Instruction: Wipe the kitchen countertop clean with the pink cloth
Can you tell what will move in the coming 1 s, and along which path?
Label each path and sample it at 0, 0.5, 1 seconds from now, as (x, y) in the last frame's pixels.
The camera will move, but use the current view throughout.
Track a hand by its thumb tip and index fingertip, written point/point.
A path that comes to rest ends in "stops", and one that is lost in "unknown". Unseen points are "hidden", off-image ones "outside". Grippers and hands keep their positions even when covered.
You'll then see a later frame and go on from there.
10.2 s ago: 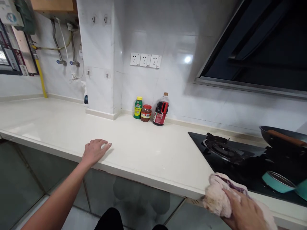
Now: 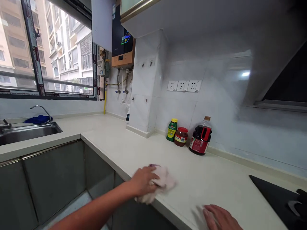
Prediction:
pink cloth with purple patch: (157, 182) (137, 150) (192, 210)
left hand: (154, 189)/(157, 179) (146, 150)/(142, 147) outside/(197, 214)

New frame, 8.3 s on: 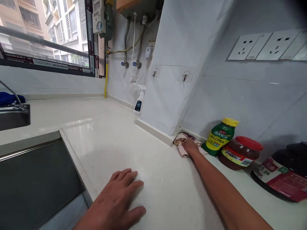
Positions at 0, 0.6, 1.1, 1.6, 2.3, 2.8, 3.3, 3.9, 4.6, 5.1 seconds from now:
pink cloth with purple patch: (187, 144) (175, 171) (218, 179) outside outside outside outside hidden outside outside
left hand: (138, 208)/(145, 188) (139, 200)/(142, 186) (137, 187)/(136, 178) (143, 192)/(139, 179) (133, 175)/(136, 165) (140, 184)/(137, 176) (142, 189)/(138, 181) outside outside unknown
right hand: (180, 141)/(182, 138) (173, 170)/(169, 157) (216, 176)/(212, 165) (306, 228)/outside outside/(138, 209) outside outside/(203, 226) unknown

